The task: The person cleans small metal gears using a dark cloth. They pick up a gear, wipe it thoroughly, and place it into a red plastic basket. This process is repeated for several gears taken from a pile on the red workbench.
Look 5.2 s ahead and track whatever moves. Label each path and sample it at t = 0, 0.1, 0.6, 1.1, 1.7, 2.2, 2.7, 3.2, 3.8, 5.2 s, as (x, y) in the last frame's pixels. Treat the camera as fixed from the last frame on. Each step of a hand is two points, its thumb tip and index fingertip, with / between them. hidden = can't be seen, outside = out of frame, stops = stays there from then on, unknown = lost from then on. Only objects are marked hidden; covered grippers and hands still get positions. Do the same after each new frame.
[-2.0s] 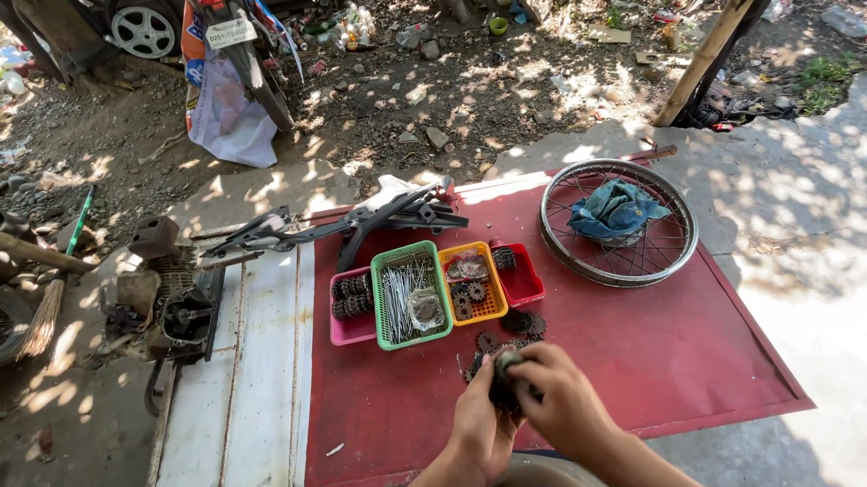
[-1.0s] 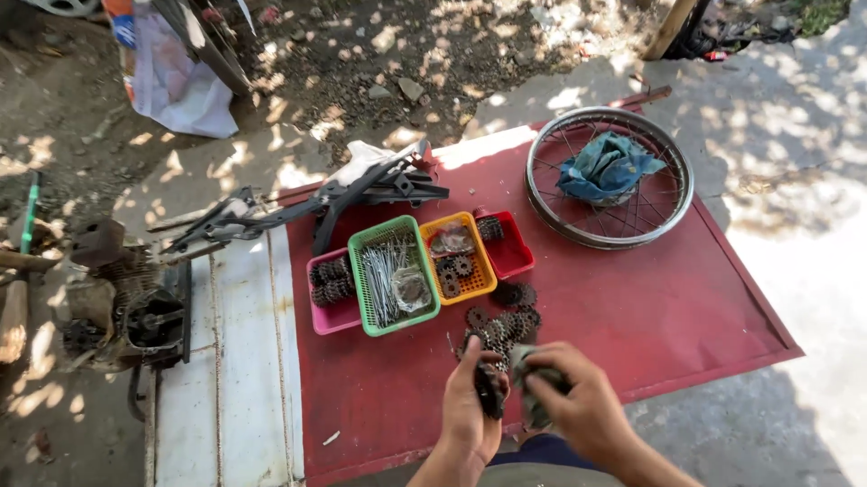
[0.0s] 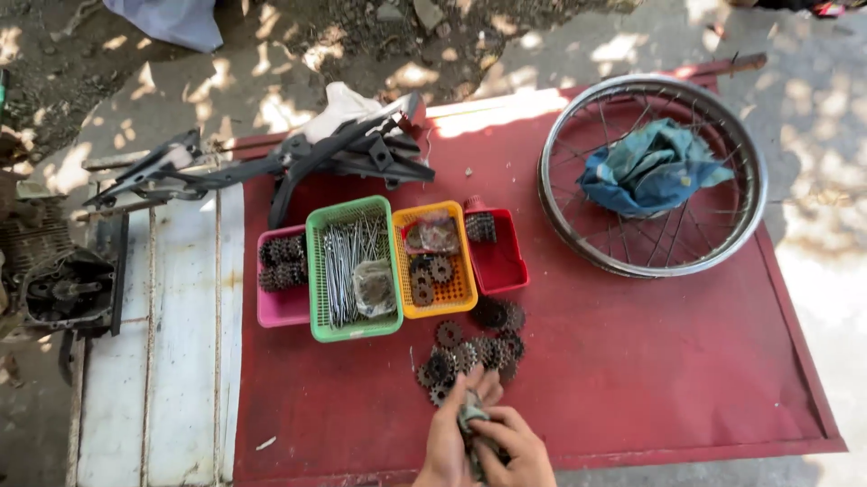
dark green-grey cloth: (473, 422) (495, 405) (431, 447) outside outside outside (460, 448) (431, 460) (429, 461) outside
small dark metal gear: (477, 452) (482, 447) (429, 462) outside outside outside (369, 438) outside (423, 464) outside
left hand: (457, 383)/(483, 369) (475, 403)/(495, 391) (411, 417)/(458, 413) (375, 444)/(404, 449) outside (371, 430)/(421, 434) (330, 413)/(349, 393) (384, 425)/(433, 394) (387, 433)/(433, 420) outside/(444, 485)
right hand: (480, 446)/(469, 426) (492, 417)/(486, 399) (439, 474)/(427, 460) outside outside outside (463, 445)/(450, 413) outside/(416, 486) (428, 464)/(417, 445) outside

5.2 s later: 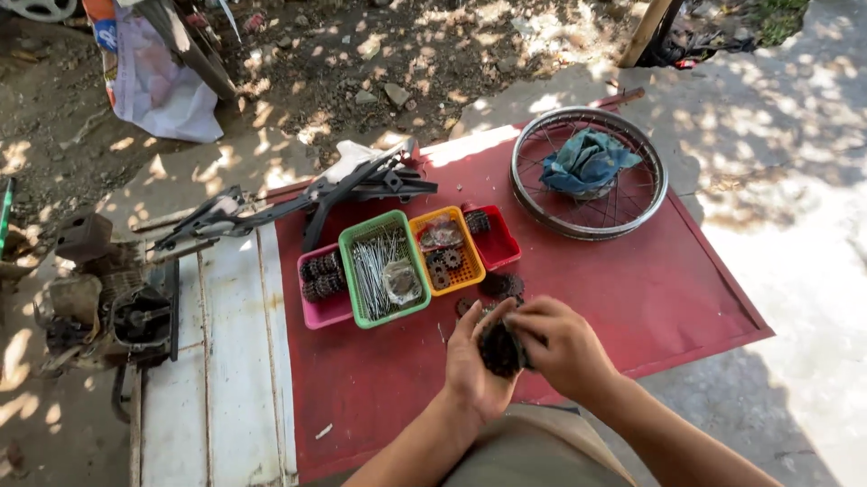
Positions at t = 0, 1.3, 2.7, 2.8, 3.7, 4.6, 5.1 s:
dark green-grey cloth: (512, 329) (529, 330) (501, 291) (494, 298) (487, 326) (458, 298) (469, 274)
small dark metal gear: (497, 349) (520, 285) hidden hidden hidden hidden hidden
small shiny metal gear: hidden hidden hidden hidden (460, 315) (452, 310) (458, 294)
left hand: (473, 307)/(509, 302) (492, 279)/(515, 273) (460, 264)/(461, 265) (458, 295)/(457, 294) (444, 295)/(466, 294) (436, 273)/(467, 260) (427, 258)/(479, 241)
right hand: (520, 335)/(509, 320) (525, 323)/(518, 306) (494, 280)/(495, 279) (491, 287)/(492, 283) (474, 319)/(483, 279) (470, 331)/(457, 296) (484, 303)/(469, 289)

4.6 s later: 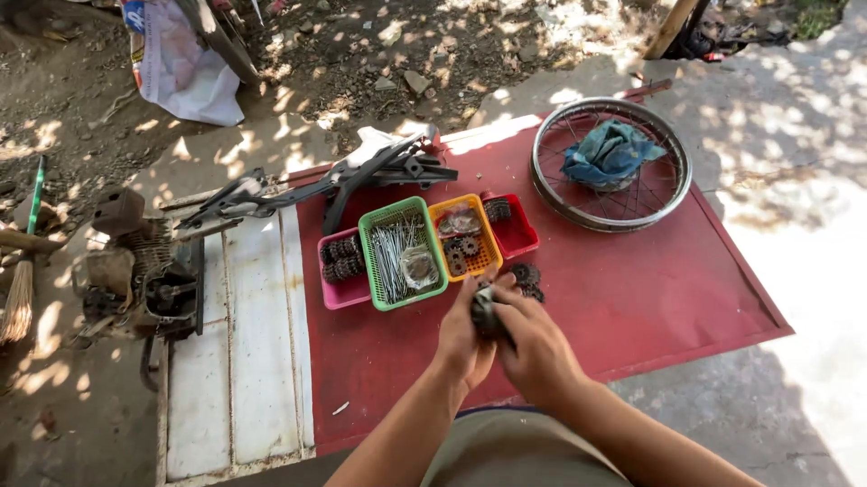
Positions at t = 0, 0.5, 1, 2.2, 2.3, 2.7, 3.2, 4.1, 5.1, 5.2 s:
dark green-grey cloth: (489, 306) (502, 283) (533, 299) (517, 301) (536, 259) (519, 266) (497, 323) (497, 301) (503, 282) (505, 284)
small shiny metal gear: (481, 315) (491, 302) (526, 314) (505, 319) (518, 305) (510, 303) (500, 297) (504, 280) (497, 302) (499, 305)
left hand: (467, 280)/(496, 267) (463, 267)/(511, 252) (509, 287)/(544, 301) (490, 272)/(532, 266) (504, 271)/(526, 272) (485, 279)/(513, 273) (477, 285)/(512, 280) (472, 266)/(513, 262) (476, 264)/(512, 265) (476, 266)/(512, 269)
right hand: (500, 337)/(489, 304) (515, 312)/(501, 298) (540, 314)/(522, 300) (523, 315)/(514, 302) (545, 279)/(535, 264) (536, 288)/(523, 264) (510, 347)/(492, 329) (505, 336)/(489, 309) (506, 309)/(497, 290) (511, 308)/(502, 292)

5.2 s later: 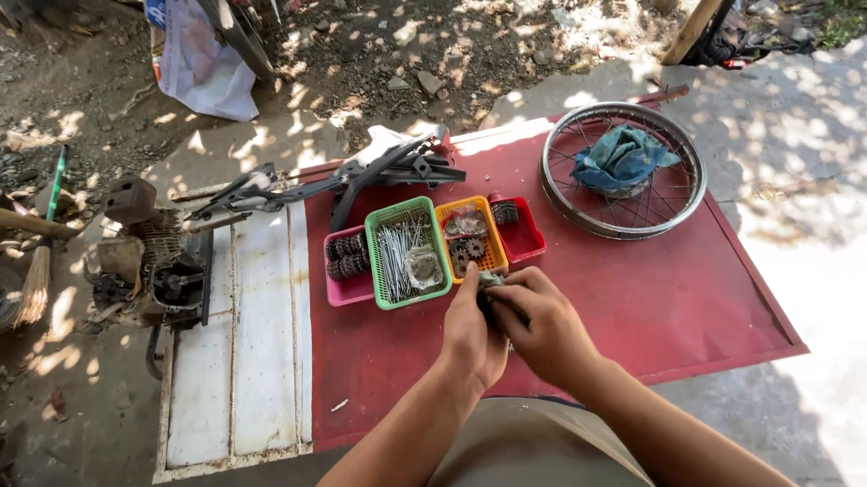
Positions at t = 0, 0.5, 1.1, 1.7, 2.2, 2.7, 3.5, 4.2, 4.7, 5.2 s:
dark green-grey cloth: (492, 284) (494, 285) (496, 295) (489, 300) (462, 321) (407, 374) (445, 337) (534, 264) (528, 258) (523, 253)
small shiny metal gear: (486, 306) (488, 306) (491, 305) (476, 313) (454, 349) (422, 327) (446, 265) (524, 238) (495, 195) (490, 189)
left hand: (465, 266)/(501, 270) (464, 264)/(507, 265) (481, 267)/(492, 279) (464, 276)/(493, 271) (459, 295)/(502, 291) (431, 280)/(480, 283) (437, 244)/(485, 243) (510, 251)/(525, 263) (494, 193)/(505, 220) (477, 213)/(496, 232)
right hand: (497, 308)/(489, 292) (498, 309)/(480, 291) (496, 302)/(487, 286) (511, 328)/(490, 314) (485, 343)/(468, 331) (407, 387)/(405, 379) (451, 337)/(447, 292) (532, 265)/(530, 261) (508, 225)/(508, 223) (522, 241)/(521, 242)

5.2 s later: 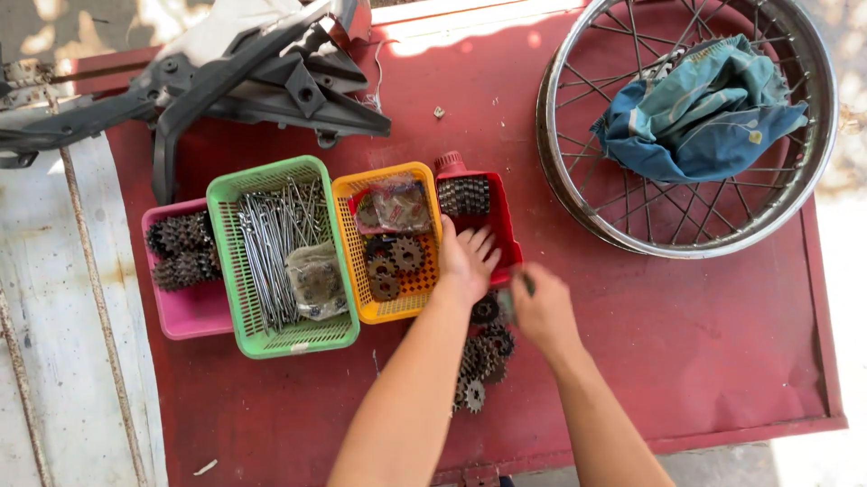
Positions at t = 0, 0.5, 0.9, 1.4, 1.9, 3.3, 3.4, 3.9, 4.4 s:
dark green-grey cloth: (512, 298) (490, 314) (495, 396) (442, 484) outside outside outside outside outside
small black metal gear: (484, 310) (458, 344) (437, 371) outside outside outside hidden hidden hidden
left hand: (441, 212)/(470, 230) (398, 274)/(439, 277) (412, 343)/(447, 346) outside/(449, 474) outside unknown
right hand: (513, 280)/(510, 271) (483, 324)/(510, 290) (466, 391)/(504, 350) outside outside unknown

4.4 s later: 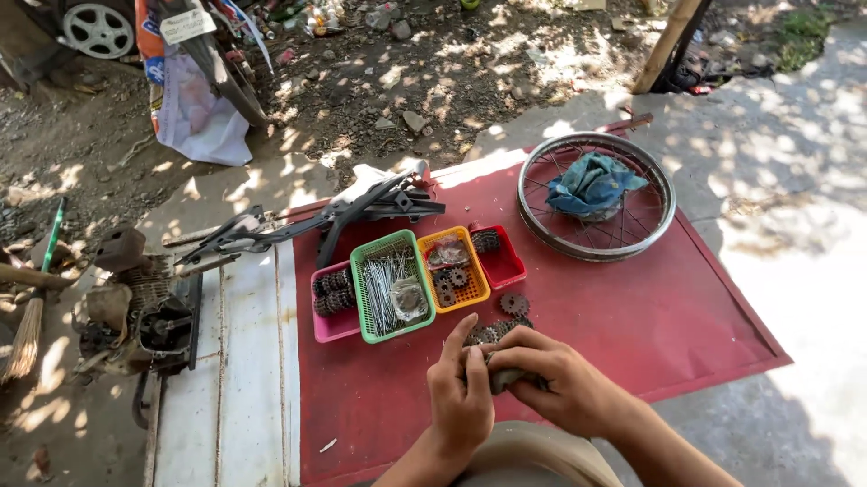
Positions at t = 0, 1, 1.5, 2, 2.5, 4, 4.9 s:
dark green-grey cloth: (507, 373) (550, 353) (471, 367) (463, 330) (467, 379) (487, 362) (503, 366)
small black metal gear: hidden (513, 356) (474, 379) (453, 362) (432, 357) (452, 344) (496, 341)
left hand: (475, 356)/(476, 320) (490, 344)/(487, 300) (433, 330)/(486, 313) (410, 331)/(459, 310) (446, 348)/(440, 310) (440, 316)/(455, 300) (492, 317)/(499, 328)
right hand: (512, 389)/(489, 378) (540, 345)/(532, 327) (491, 380)/(471, 357) (474, 343)/(461, 320) (458, 378)/(444, 376) (504, 375)/(475, 353) (499, 353)/(501, 343)

